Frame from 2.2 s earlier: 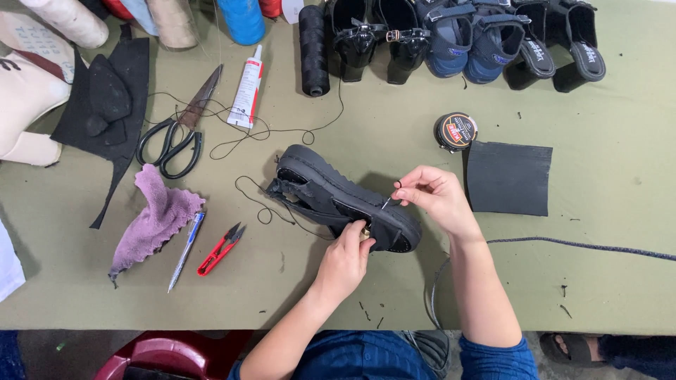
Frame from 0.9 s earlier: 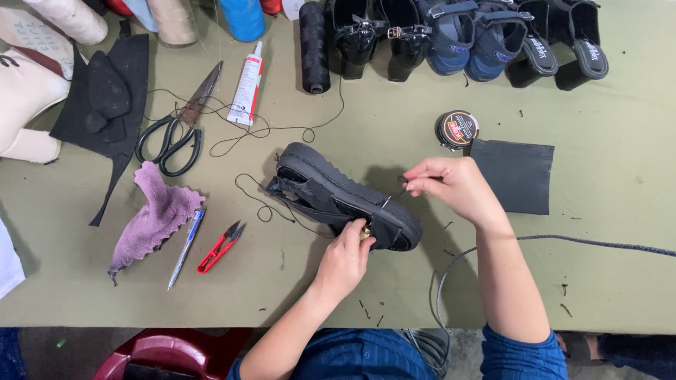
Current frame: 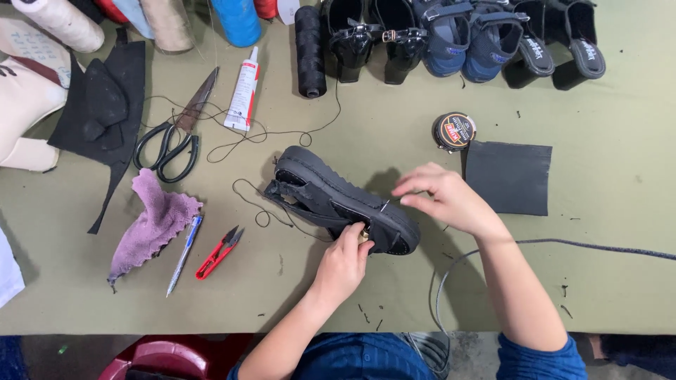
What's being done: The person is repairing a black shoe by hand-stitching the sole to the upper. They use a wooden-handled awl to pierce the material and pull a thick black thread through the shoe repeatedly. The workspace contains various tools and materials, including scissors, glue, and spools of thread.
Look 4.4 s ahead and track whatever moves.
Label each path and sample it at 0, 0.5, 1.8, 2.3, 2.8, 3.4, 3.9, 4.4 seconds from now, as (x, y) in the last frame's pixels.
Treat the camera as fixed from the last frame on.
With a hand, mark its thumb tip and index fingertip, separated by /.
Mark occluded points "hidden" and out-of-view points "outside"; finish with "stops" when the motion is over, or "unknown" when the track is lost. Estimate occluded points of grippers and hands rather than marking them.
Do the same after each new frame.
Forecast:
black thick-soled sandal: (341, 201) (342, 200) (345, 192) (345, 192) (347, 190) stops
wooden-handled awl: (363, 234) (365, 234) (368, 223) stops
thick black stitching thread: (395, 196) (401, 194) (402, 175) (395, 168) stops
left hand: (371, 243)/(363, 224) (372, 244)/(364, 225) (376, 230)/(367, 212) stops
right hand: (402, 198)/(393, 196) (405, 191)/(404, 198) (412, 159)/(407, 166) (398, 158)/(397, 163) (397, 162)/(394, 162) (393, 164)/(391, 159) (403, 161)/(399, 160) (401, 160)/(398, 161)

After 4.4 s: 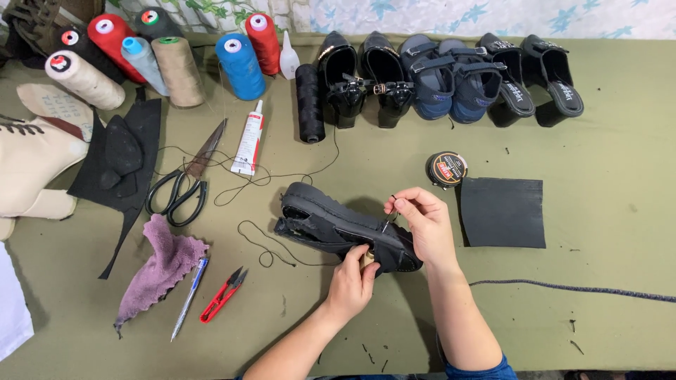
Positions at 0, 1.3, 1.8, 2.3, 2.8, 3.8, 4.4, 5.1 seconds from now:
thick black stitching thread: (394, 206) (392, 209) (390, 216) (388, 215) (396, 201) (399, 203) (389, 213) (389, 219)
right hand: (396, 201)/(393, 202) (393, 211)/(390, 205) (394, 220)/(390, 220) (398, 221)/(396, 208) (414, 199)/(409, 195) (407, 190)/(407, 192) (391, 213)/(389, 213) (393, 222)/(389, 218)

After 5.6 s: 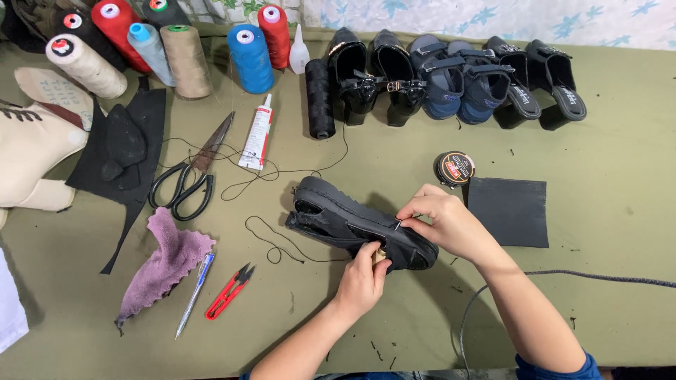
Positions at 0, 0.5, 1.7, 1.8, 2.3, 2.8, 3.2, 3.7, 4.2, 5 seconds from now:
black thick-soled sandal: (360, 225) (360, 226) (367, 224) (367, 225) (368, 221) (364, 219) (366, 220) (366, 222) (372, 213) (369, 221)
wooden-handled awl: (380, 253) (379, 254) (390, 259) (390, 260) (391, 259) (386, 263) (384, 266) (384, 271) (379, 281) (363, 282)
thick black stitching thread: (399, 222) (399, 223) (413, 234) (414, 235) (412, 235) (396, 248) (394, 252) (395, 254) (401, 245) (280, 240)
left hand: (385, 263)/(376, 243) (385, 263)/(376, 244) (398, 269)/(387, 249) (398, 270)/(388, 250) (397, 269)/(389, 248) (388, 272)/(380, 255) (386, 279)/(376, 260) (383, 280)/(379, 264) (377, 293)/(375, 269) (376, 294)/(364, 271)
right hand: (403, 224)/(398, 220) (408, 219)/(407, 217) (435, 238)/(421, 235) (436, 241)/(421, 237) (404, 249)/(420, 232) (403, 247)/(416, 233) (405, 250)/(420, 237) (405, 249)/(420, 236) (420, 235)/(428, 225) (420, 247)/(449, 220)

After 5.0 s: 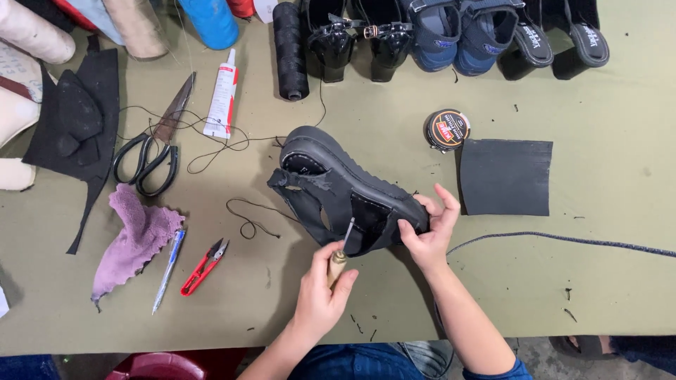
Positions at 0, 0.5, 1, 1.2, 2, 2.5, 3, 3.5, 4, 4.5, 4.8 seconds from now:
wooden-handled awl: (338, 259) (358, 274) (386, 281) (387, 282) (358, 222) (365, 213) (350, 190) (369, 215) (374, 187) (359, 187) (374, 190)
thick black stitching thread: (256, 211) (256, 211) (256, 211) (256, 211) (256, 211) (256, 211) (256, 211) (256, 211) (379, 208) stops
left hand: (352, 271)/(341, 247) (370, 276)/(362, 271) (379, 284)/(383, 276) (376, 287)/(383, 277) (367, 232)/(357, 221) (364, 222)/(361, 209) (355, 206)/(351, 192) (360, 218)/(367, 213) (377, 209)/(372, 191) (367, 207)/(365, 187) (379, 206)/(374, 191)
right hand: (401, 220)/(435, 189) (394, 229)/(438, 196) (402, 224)/(396, 195) (383, 231)/(395, 193) (385, 229)/(395, 197) (388, 227)/(395, 196) (382, 230)/(391, 205) (382, 228)/(392, 198) (384, 219)/(382, 204) (384, 209)/(386, 204) (385, 208)/(384, 205)

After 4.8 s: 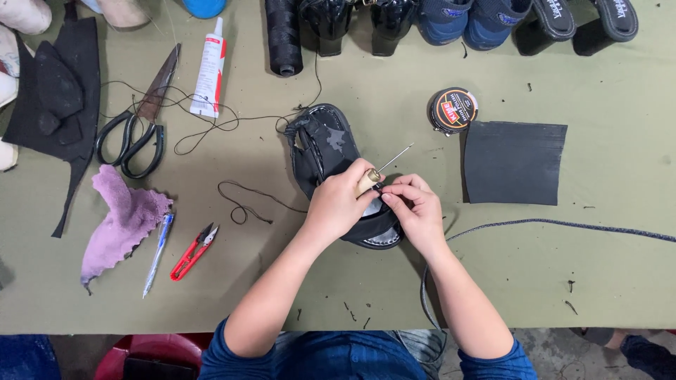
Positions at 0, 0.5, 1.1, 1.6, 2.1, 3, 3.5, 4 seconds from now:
left hand: (376, 193)/(372, 178) (373, 191)/(370, 178) (371, 191)/(369, 175) (366, 188)/(365, 177) (364, 200)/(365, 180) (365, 190)/(364, 174) (366, 194)/(368, 177) (360, 204)/(363, 178)

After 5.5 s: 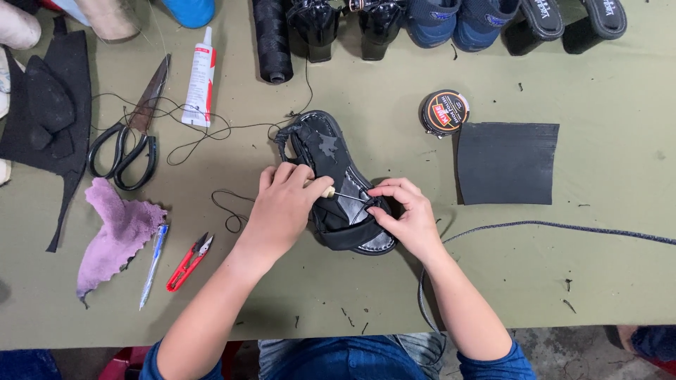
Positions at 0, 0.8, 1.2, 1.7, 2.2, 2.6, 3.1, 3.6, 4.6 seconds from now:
left hand: (307, 192)/(324, 189) (309, 195)/(329, 189) (309, 194)/(330, 187) (305, 197)/(326, 190) (303, 197)/(325, 191) (301, 199)/(322, 193) (297, 202)/(318, 193) (306, 188)/(330, 188) (321, 200)/(333, 178)

